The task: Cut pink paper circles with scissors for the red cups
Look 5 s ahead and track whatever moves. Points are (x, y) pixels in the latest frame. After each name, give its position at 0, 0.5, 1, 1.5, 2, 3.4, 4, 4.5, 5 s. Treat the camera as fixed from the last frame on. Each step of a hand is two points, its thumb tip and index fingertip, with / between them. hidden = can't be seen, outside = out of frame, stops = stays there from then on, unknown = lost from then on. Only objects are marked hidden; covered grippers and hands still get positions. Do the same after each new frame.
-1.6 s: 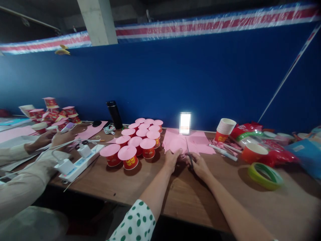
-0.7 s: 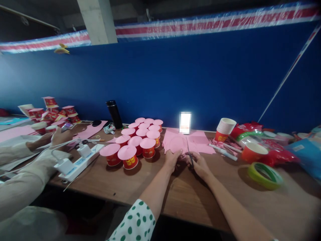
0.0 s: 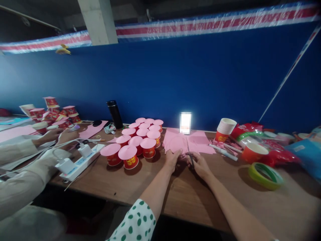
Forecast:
black-handled scissors: (190, 155) (190, 155) (190, 155) (190, 155) (190, 155) (192, 151) (193, 150) (196, 148) (188, 150)
pink paper piece with traced circle: (177, 146) (176, 146) (177, 146) (176, 146) (176, 146) (175, 144) (181, 142) (181, 141) (175, 139)
left hand: (183, 149)/(182, 151) (183, 150)/(182, 152) (183, 150)/(182, 153) (183, 149)/(182, 152) (183, 149)/(182, 151) (180, 147)/(179, 151) (185, 145)/(183, 147) (185, 145)/(183, 147) (179, 141)/(177, 145)
right hand: (187, 156)/(185, 154) (187, 156)/(186, 154) (187, 156)/(186, 154) (187, 156)/(186, 154) (186, 157)/(185, 154) (188, 154)/(188, 151) (189, 150)/(188, 150) (192, 149)/(191, 149) (185, 154)/(184, 152)

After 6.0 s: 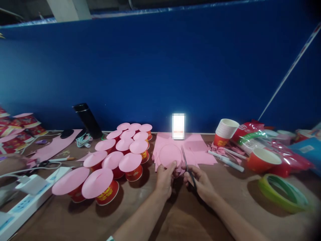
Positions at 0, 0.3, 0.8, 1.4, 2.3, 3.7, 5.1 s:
left hand: (178, 161)/(176, 166) (178, 161)/(176, 166) (178, 162)/(176, 165) (179, 162)/(178, 167) (180, 163)/(178, 167) (174, 157)/(173, 159) unknown
right hand: (184, 173)/(181, 168) (184, 173)/(181, 168) (184, 173)/(181, 168) (184, 172)/(181, 168) (185, 172)/(182, 168) (180, 179)/(180, 176) (186, 172)/(183, 173)

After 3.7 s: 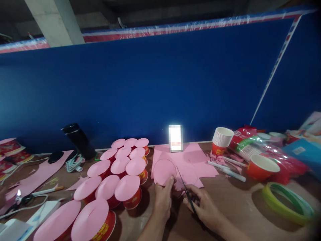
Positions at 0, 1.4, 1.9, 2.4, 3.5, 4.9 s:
black-handled scissors: (186, 188) (189, 185) (190, 186) (193, 182) (195, 178) (193, 183)
pink paper piece with traced circle: (165, 172) hidden hidden (170, 174) (171, 173) (174, 172)
right hand: (184, 202)/(183, 197) (189, 192)/(185, 192) (189, 194)/(185, 193) (192, 185)/(186, 183) (191, 185)/(188, 179) (190, 190)/(187, 182)

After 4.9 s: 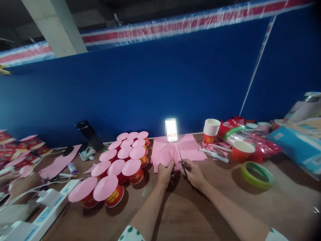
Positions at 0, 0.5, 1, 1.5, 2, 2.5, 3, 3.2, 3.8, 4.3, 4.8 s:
pink paper piece with traced circle: (168, 156) (166, 156) (165, 157) (161, 156) (165, 157) stops
left hand: (174, 161)/(175, 164) (173, 160)/(174, 164) (171, 158)/(172, 163) (169, 157)/(168, 159) (173, 160)/(174, 163) stops

